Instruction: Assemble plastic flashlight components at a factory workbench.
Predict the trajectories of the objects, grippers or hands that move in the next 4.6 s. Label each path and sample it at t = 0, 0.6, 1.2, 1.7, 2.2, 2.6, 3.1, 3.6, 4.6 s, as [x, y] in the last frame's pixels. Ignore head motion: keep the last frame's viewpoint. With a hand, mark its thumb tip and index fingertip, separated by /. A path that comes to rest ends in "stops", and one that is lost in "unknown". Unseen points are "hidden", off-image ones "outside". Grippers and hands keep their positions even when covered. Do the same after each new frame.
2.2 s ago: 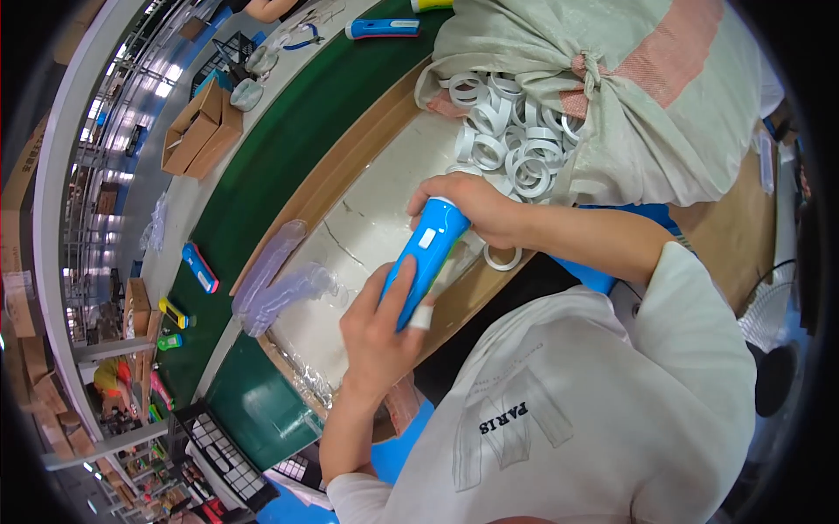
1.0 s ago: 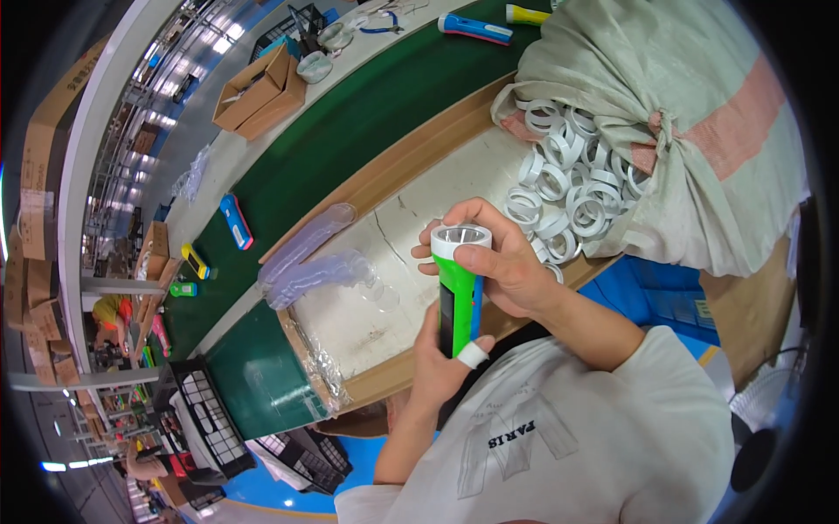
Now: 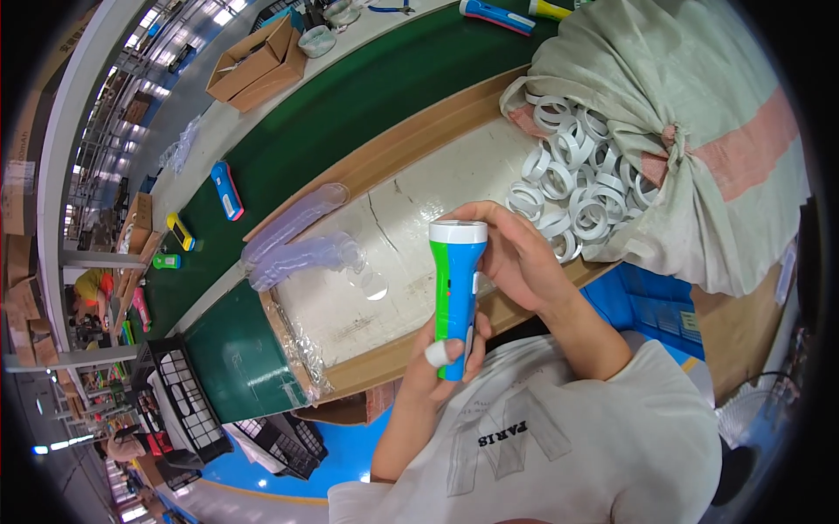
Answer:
green and blue flashlight with blue switch side: [456, 299] [509, 45] stops
pink and blue flashlight: [227, 191] [227, 191] [227, 191] [227, 191] [237, 167] [309, 203] [347, 284] [353, 286] [432, 267]
white plastic ring: [459, 231] [336, 88] [336, 88] hidden hidden hidden hidden hidden hidden
white plastic ring: hidden [492, 242] [448, 245] [423, 240] [422, 234] [434, 208] [429, 229] [435, 259] hidden
clear plastic lens: hidden hidden [369, 255] [423, 240] [422, 234] [434, 208] [429, 229] hidden hidden
left hand: [456, 340]/[475, 302] [367, 226]/[358, 201] [365, 285]/[365, 266] [317, 201]/[310, 189] [245, 196]/[244, 187] [267, 295]/[268, 283] [301, 372]/[305, 354] [306, 363]/[309, 338] [398, 321]/[409, 284]
right hand: [495, 215]/[461, 213] [494, 256]/[500, 233] [451, 268]/[448, 253] [426, 268]/[411, 212] [427, 263]/[408, 207] [427, 236]/[432, 175] [426, 258]/[421, 204] [432, 283]/[421, 235] [447, 214]/[429, 231]

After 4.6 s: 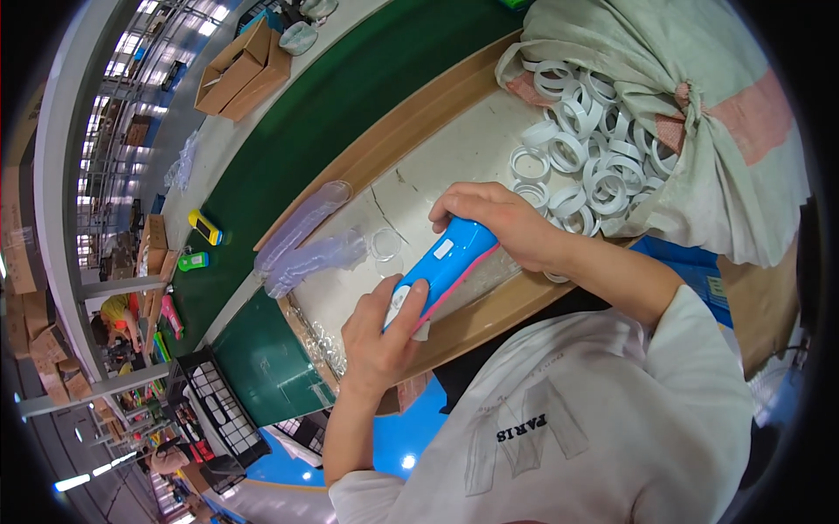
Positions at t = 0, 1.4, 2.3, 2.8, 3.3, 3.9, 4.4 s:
pink and blue flashlight: [439, 267] [444, 269] [505, 320] [493, 293] [479, 291] [503, 316] [467, 305]
white plastic ring: hidden [474, 209] [507, 240] [505, 234] [480, 236] [504, 265] [465, 234]
clear plastic lens: hidden hidden [476, 269] [486, 255] [464, 241] [492, 271] hidden
left hand: [415, 316]/[421, 279] [444, 308]/[417, 270] [519, 386]/[526, 333] [511, 331]/[483, 305] [506, 328]/[462, 290] [522, 361]/[510, 320] [432, 314]/[478, 292]
right hand: [452, 202]/[436, 221] [458, 183]/[442, 205] [488, 298]/[472, 261] [475, 276]/[480, 244] [464, 252]/[445, 227] [509, 283]/[499, 267] [484, 206]/[457, 221]

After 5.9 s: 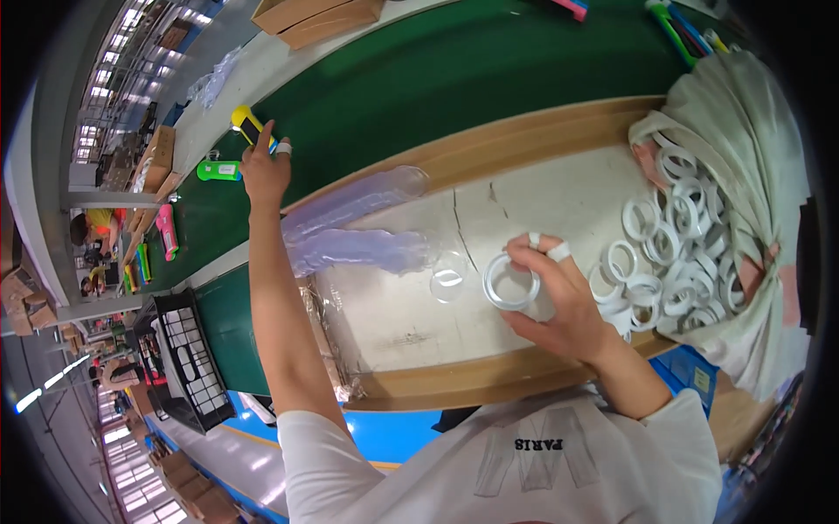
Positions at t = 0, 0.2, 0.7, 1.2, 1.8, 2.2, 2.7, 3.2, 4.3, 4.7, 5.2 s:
yellow and blue flashlight: [253, 130] [249, 132] [347, 161] [432, 334] [506, 437] [525, 354] [527, 329] [530, 349] [551, 357] [586, 423] [538, 349]
white plastic ring: [511, 280] [503, 256] [554, 231] [614, 363] [662, 516] [688, 400] [644, 342] [661, 416] [642, 386] [667, 424] [619, 342]
clear plastic lens: [511, 280] [509, 274] [537, 234] [550, 280] hidden hidden hidden [584, 312] [593, 315] [580, 295] [566, 273]
left hand: [285, 141]/[270, 121] [286, 137]/[269, 124] [322, 254]/[326, 227] [381, 424]/[398, 399] [471, 457]/[491, 415] [484, 375]/[515, 376] [504, 362]/[504, 330] [536, 383]/[502, 327] [554, 398]/[527, 336] [556, 477]/[594, 407] [522, 378]/[521, 329]
right hand: [511, 311]/[515, 253] [514, 308]/[512, 244] [527, 266]/[553, 194] [542, 313]/[556, 272] [558, 476]/[563, 434] [592, 338]/[561, 303] [577, 254]/[535, 256] [585, 323]/[566, 272] [584, 326]/[580, 292] [646, 362]/[627, 349] [631, 282]/[594, 274]

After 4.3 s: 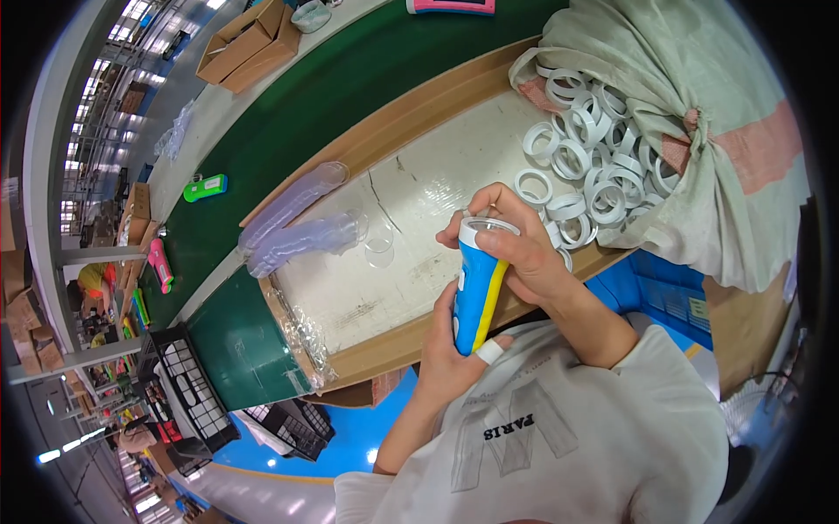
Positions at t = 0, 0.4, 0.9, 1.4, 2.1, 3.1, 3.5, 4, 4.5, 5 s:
yellow and blue flashlight: [478, 288] [512, 332] [459, 281] [331, 100] [331, 100] [348, 74] [361, 93] [389, 139] [441, 236] [487, 290]
white plastic ring: [489, 233] [537, 262] [484, 221] [314, 64] [314, 64] [371, 12] [393, 43] [410, 73] [465, 167] [487, 214]
white plastic ring: hidden hidden hidden [531, 150] [436, 201] [449, 186] [452, 185] [456, 181] [459, 175] [463, 164]
clear plastic lens: [490, 228] [480, 218] [471, 208] hidden hidden hidden hidden hidden [468, 155] [489, 200]
clear plastic lens: hidden hidden hidden hidden [392, 222] [449, 184] [452, 183] [456, 180] hidden hidden
left hand: [504, 335]/[459, 280] [509, 405]/[539, 329] [454, 314]/[449, 273] [347, 150]/[316, 127] [378, 213]/[377, 206] [316, 99]/[342, 67] [314, 97]/[345, 92] [349, 165]/[401, 146] [422, 276]/[451, 233] [505, 358]/[522, 309]
right hand: [479, 236]/[474, 212] [549, 248]/[532, 247] [518, 187]/[487, 195] [532, 160]/[539, 151] [440, 231]/[424, 168] [451, 219]/[434, 158] [450, 221]/[440, 153] [456, 207]/[451, 157] [480, 168]/[437, 132] [501, 210]/[469, 195]

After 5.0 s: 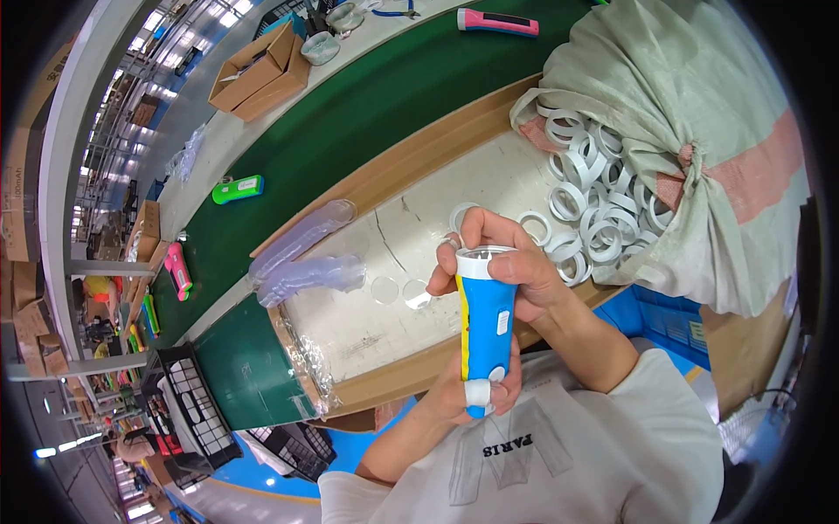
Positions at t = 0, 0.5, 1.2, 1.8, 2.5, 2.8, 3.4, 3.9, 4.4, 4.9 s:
yellow and blue flashlight: [485, 330] [486, 301] [399, 100] stops
green and blue flashlight with green switch side: [237, 190] [237, 190] [251, 177] [250, 171] [384, 311] [389, 304] [426, 333] [442, 311] [434, 303] [469, 316]
white plastic ring: [486, 261] [493, 250] [410, 65] stops
white plastic ring: [464, 217] [464, 217] [461, 231] [463, 218] [460, 244] [461, 249] [494, 297] [494, 283] [474, 254] [496, 252]
left hand: [499, 394]/[517, 348] [507, 353]/[499, 320] [263, 186]/[252, 167] [250, 187]/[249, 189] [370, 411]/[345, 393] [382, 384]/[380, 349] [396, 391]/[397, 338] [408, 347]/[440, 332] [413, 356]/[426, 316] [446, 361]/[445, 312]
right hand: [496, 264]/[468, 246] [490, 260]/[472, 238] [472, 255]/[459, 228] [465, 251]/[451, 200] [463, 275]/[445, 207] [459, 282]/[451, 226] [466, 355]/[440, 261] [464, 260]/[442, 269] [465, 216]/[435, 243] [494, 247]/[465, 264]

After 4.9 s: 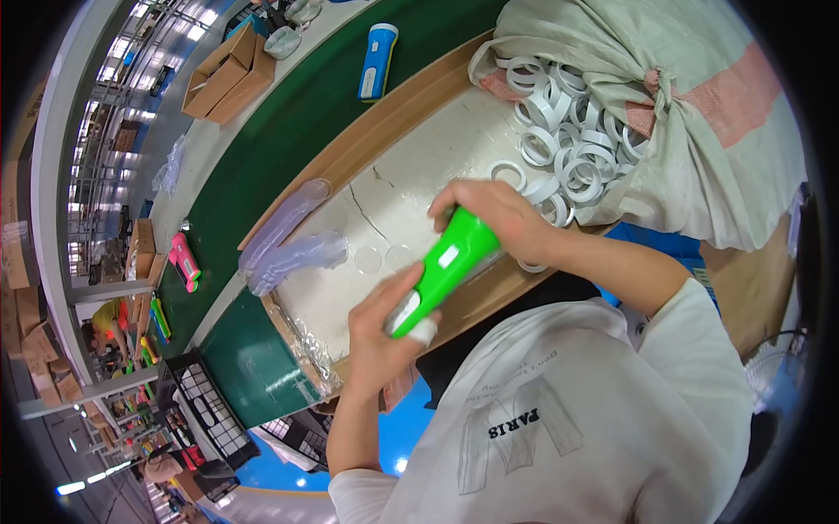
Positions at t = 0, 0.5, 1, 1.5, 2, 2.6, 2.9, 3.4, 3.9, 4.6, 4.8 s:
green and blue flashlight with green switch side: [446, 269] [456, 243] [441, 239] [433, 278] [453, 296] [444, 238] [443, 246] [435, 245] [439, 237] [434, 283] [449, 345]
white plastic ring: [467, 202] [489, 199] [476, 194] [493, 226] [525, 271] [484, 198] [481, 199] [475, 203] [475, 199] [488, 272] [494, 313]
left hand: [432, 320]/[422, 267] [423, 303]/[450, 258] [418, 289]/[422, 244] [426, 327]/[411, 268] [437, 338]/[433, 284] [415, 290]/[426, 254] [427, 297]/[432, 260] [407, 297]/[414, 254] [412, 293]/[423, 251] [446, 332]/[436, 292] [457, 388]/[438, 337]
right hand: [458, 192]/[437, 218] [448, 177]/[446, 212] [440, 164]/[433, 196] [480, 234]/[442, 218] [486, 249]/[459, 264] [443, 156]/[431, 196] [449, 174]/[443, 205] [441, 181]/[431, 208] [444, 171]/[432, 201] [423, 226]/[415, 240] [467, 351]/[433, 296]

